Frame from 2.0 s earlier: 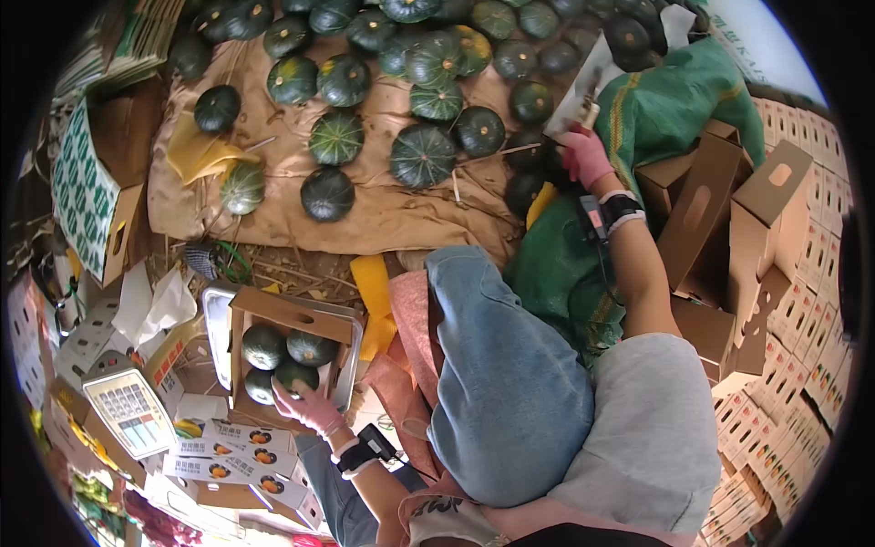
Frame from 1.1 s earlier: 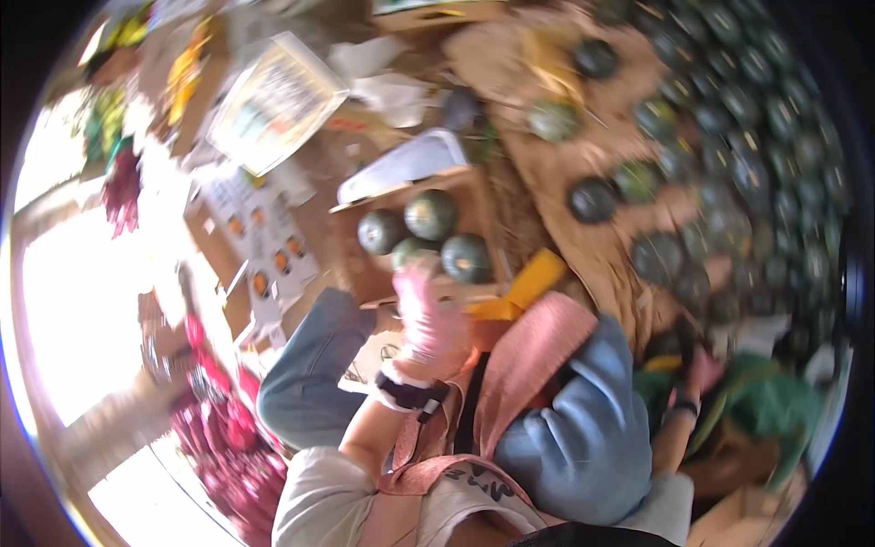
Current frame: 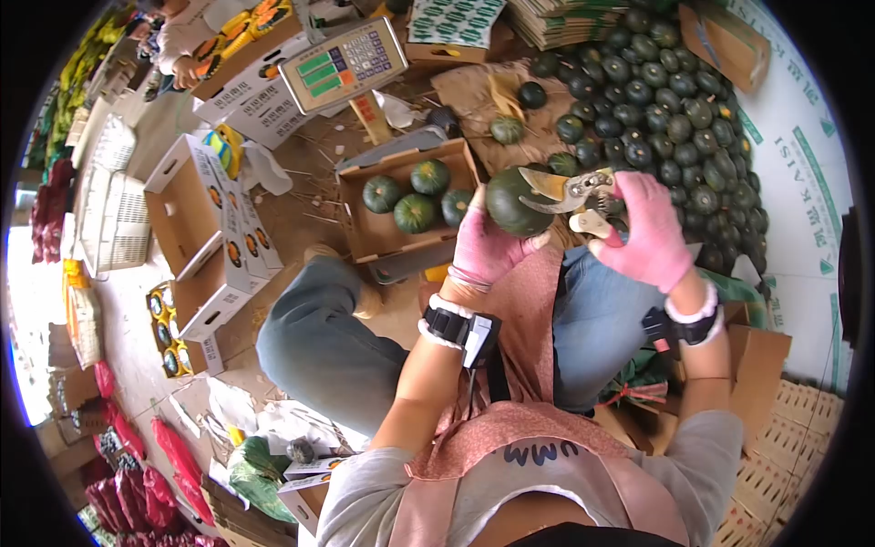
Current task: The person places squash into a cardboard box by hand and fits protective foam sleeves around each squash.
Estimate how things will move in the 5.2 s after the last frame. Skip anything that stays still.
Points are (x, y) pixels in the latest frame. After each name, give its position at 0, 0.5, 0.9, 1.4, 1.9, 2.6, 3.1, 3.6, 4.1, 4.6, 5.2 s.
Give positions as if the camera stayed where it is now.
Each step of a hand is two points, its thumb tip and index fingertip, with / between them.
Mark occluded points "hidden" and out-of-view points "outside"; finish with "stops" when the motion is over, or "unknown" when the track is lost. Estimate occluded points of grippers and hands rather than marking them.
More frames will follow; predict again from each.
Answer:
pink-handled pruning shears: (581, 198) (554, 229) (609, 188) (637, 175) (580, 186) (562, 217) stops
dark green squash: (520, 200) (498, 231) (454, 212) (377, 229) stops
yellow foam net sleeve: (458, 275) (458, 275) (458, 275) (458, 275) (458, 275) (458, 275) (442, 282) (422, 253) (374, 236) (431, 274) (447, 264)
left hand: (479, 182)/(526, 177) (450, 205)/(502, 201) (464, 217)/(446, 193) (391, 229)/(334, 218) (394, 274)/(364, 282) (379, 211)/(374, 189) (449, 313)/(435, 307) (418, 275)/(401, 280) (356, 251)/(361, 262) (422, 263)/(421, 271) (440, 282)/(442, 262)
right hand: (607, 233)/(617, 189) (575, 252)/(579, 220) (584, 221)/(588, 187) (612, 187)/(613, 172) (562, 192)/(570, 204) (481, 284)/(478, 282) (454, 283)/(460, 276) (422, 209)/(420, 204) (429, 173)/(423, 154) (422, 266)/(431, 269) (467, 258)/(459, 242)

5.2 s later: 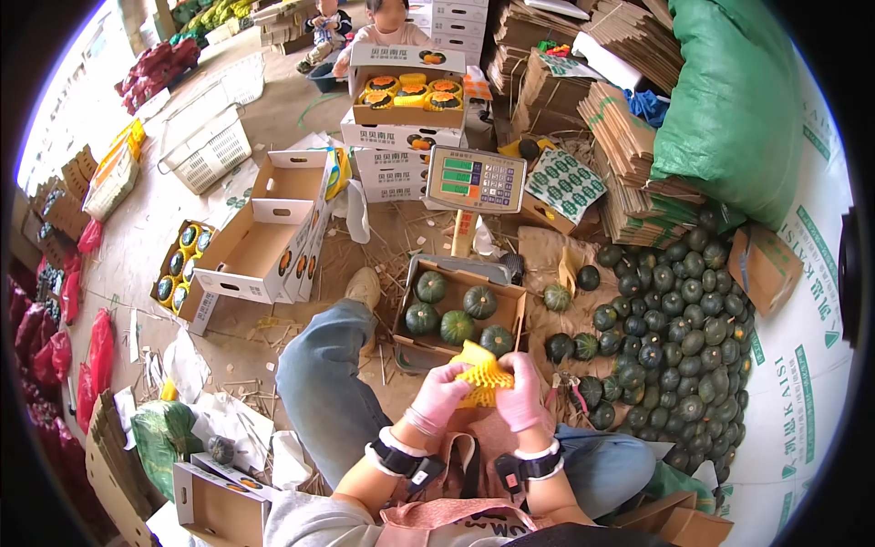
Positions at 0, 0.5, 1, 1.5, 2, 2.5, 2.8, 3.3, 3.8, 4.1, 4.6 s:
lighter green squash: (457, 327) (457, 327) (457, 327) (457, 327) (457, 327) (498, 343) (498, 343) (502, 336) (500, 339) (458, 306) (472, 318)
yellow foam net sleeve: (480, 375) (488, 387) (483, 386) (456, 425) (459, 339) (499, 340) (499, 340) (506, 326) (504, 328) (455, 312) (474, 321)
left hand: (470, 384)/(478, 371) (483, 383)/(485, 375) (478, 392)/(470, 378) (427, 416)/(438, 419) (452, 319)/(449, 315) (490, 323)/(490, 320) (485, 318)/(486, 321) (502, 351)/(500, 319) (491, 365)/(503, 315) (445, 317)/(467, 290) (456, 322)/(478, 309)
right hand: (497, 378)/(499, 362) (499, 385)/(495, 360) (487, 380)/(487, 367) (490, 408)/(477, 405) (479, 334)/(476, 334) (521, 330)/(524, 329) (524, 327)/(525, 329) (515, 347)/(519, 332) (516, 350)/(524, 328) (448, 332)/(451, 330) (493, 349)/(495, 344)

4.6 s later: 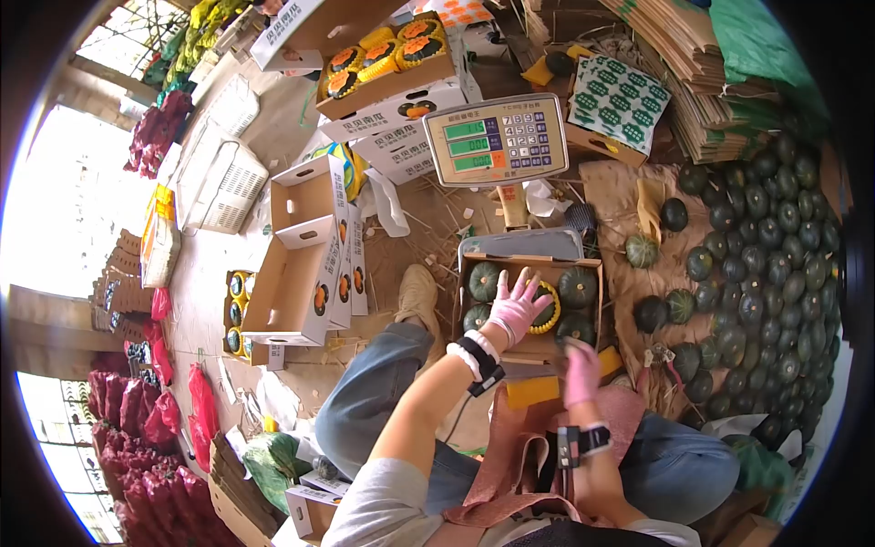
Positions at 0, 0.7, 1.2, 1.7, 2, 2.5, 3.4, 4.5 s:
yellow foam net sleeve: (606, 362) (606, 362) (606, 362) (606, 362) (606, 362) (587, 362) (547, 412) (527, 416)
left hand: (522, 317)/(545, 295) (505, 437)/(503, 407) (547, 448)/(556, 415) (528, 441)/(535, 408) (543, 454)/(552, 423) (518, 443)/(519, 419) (545, 403)/(540, 404) (532, 412)/(537, 404)
right hand: (566, 349)/(569, 339) (559, 396)/(584, 380) (573, 370)/(593, 363) (582, 379)/(589, 379) (575, 375)/(576, 379) (572, 371)/(574, 371) (548, 410)/(555, 397) (565, 403)/(562, 389)

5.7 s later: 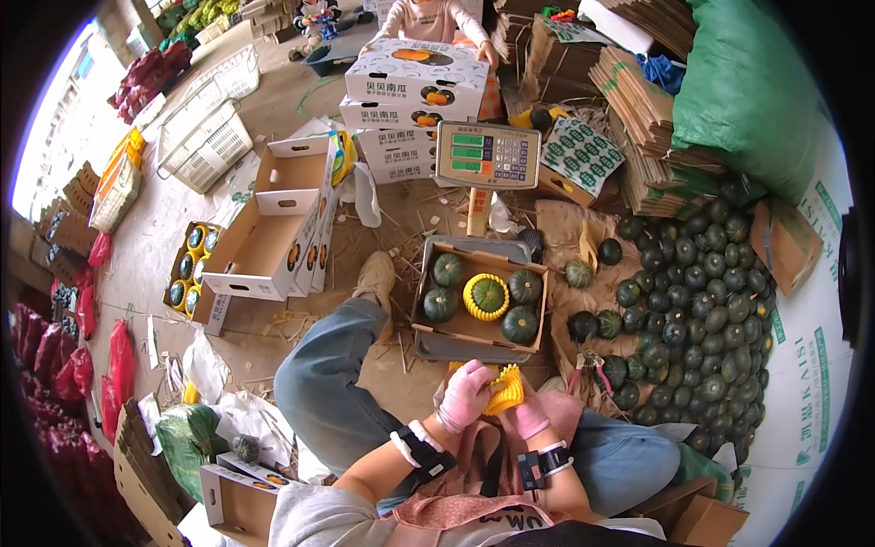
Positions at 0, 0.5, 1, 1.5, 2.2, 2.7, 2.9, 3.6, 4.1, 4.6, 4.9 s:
dark green squash: (520, 324) (520, 324) (520, 324) (523, 318) (488, 294) (490, 286) (490, 286) (530, 319) (512, 318) stops
yellow foam net sleeve: (503, 391) (479, 419) (518, 336) (523, 321) (488, 292) (492, 282) (492, 283) (523, 317) (505, 316) stops
left hand: (496, 383)/(495, 377) (454, 405)/(468, 411) (524, 320)/(521, 311) (523, 300)/(524, 289) (473, 269)/(471, 266) (482, 304)/(482, 270) (481, 306)/(483, 268) (515, 349)/(496, 334) (492, 385)/(484, 385) (504, 384)/(494, 367) (493, 371)/(478, 358)
right hand: (500, 393)/(497, 377) (502, 415)/(484, 403) (534, 337)/(535, 337) (532, 320)/(532, 316) (510, 279)/(513, 282) (506, 302)/(508, 279) (508, 302)/(510, 277) (524, 338)/(526, 302) (496, 335)/(508, 301) (517, 293)/(528, 264) (512, 293)/(525, 262)

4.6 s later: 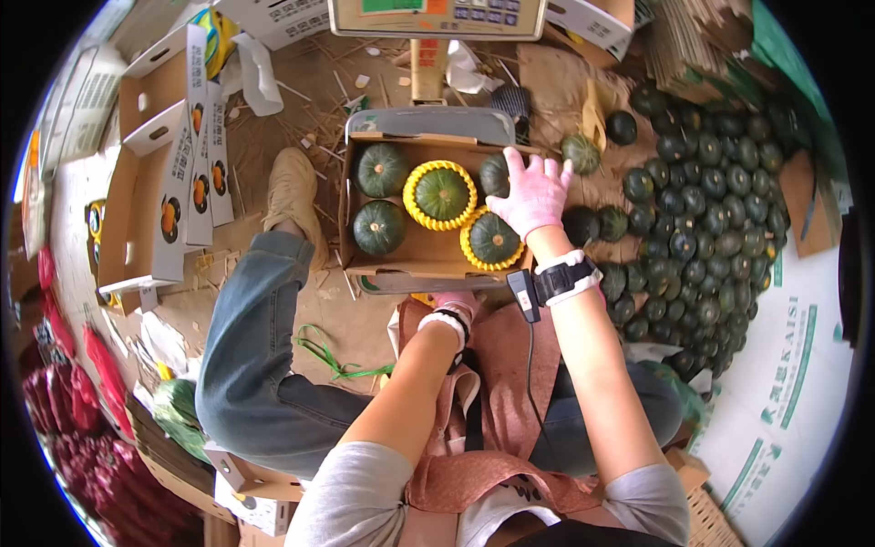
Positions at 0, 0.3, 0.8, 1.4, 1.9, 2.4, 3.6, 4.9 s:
green squash with yellowish patch: (499, 175) (501, 173) (536, 249) (517, 258) (517, 258) (517, 258) (517, 258) (454, 201)
yellow foam net sleeve: (450, 302) (454, 308) (461, 319) (436, 338) (455, 366) (478, 402) (525, 294) (457, 195)
left hand: (479, 298)/(465, 273) (465, 278)/(444, 261) (458, 322)/(459, 315) (412, 373)/(429, 358) (432, 393)/(448, 372) (471, 414)/(476, 405) (530, 278)/(526, 265) (441, 205)/(440, 179)
right hand: (496, 200)/(514, 154) (487, 196)/(509, 150) (558, 261)/(542, 234) (444, 367)/(460, 339) (482, 364)/(480, 355) (491, 404)/(491, 379) (556, 289)/(563, 273) (487, 212)/(485, 187)

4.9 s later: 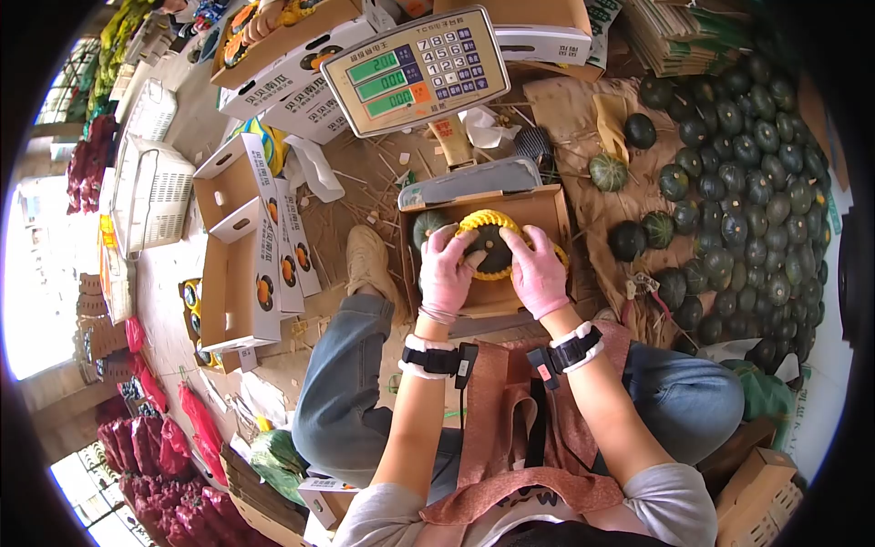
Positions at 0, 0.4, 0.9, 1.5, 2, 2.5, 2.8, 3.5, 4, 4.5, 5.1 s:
lighter green squash: hidden hidden (495, 243) (493, 242) (492, 251) (488, 264) (489, 263) (475, 258) stops
green squash with yellowish patch: (488, 248) (487, 242) (537, 213) (533, 224) stops
yellow foam net sleeve: hidden hidden (501, 246) (498, 253) (496, 261) (492, 269) (493, 268) (473, 263) stops
yellow foam net sleeve: (488, 242) (485, 241) (533, 208) (527, 220) (525, 220) (534, 227) stops
white printed cardboard box lid: (530, 27) (530, 27) (530, 27) (530, 27) (530, 27) (530, 27) outside outside (309, 349) (419, 429) (185, 289)
left hand: (479, 253)/(473, 232) (479, 248)/(464, 221) (493, 228)/(488, 206) (496, 225)/(491, 198) (498, 222)/(495, 204) (500, 242)/(497, 232) (501, 238)/(496, 231) (606, 249)/(642, 198) (337, 486)/(351, 474) (401, 519)/(408, 513) (210, 362)/(208, 351)
right hand: (518, 251)/(509, 230) (515, 236)/(507, 213) (519, 236)/(548, 187) (523, 251)/(526, 201) (522, 249)/(523, 201) (521, 107)/(537, 118) (574, 24)/(581, 46) (793, 184)/(809, 145) (589, 104)/(598, 83) (493, 265)/(485, 252) (604, 257)/(589, 212)

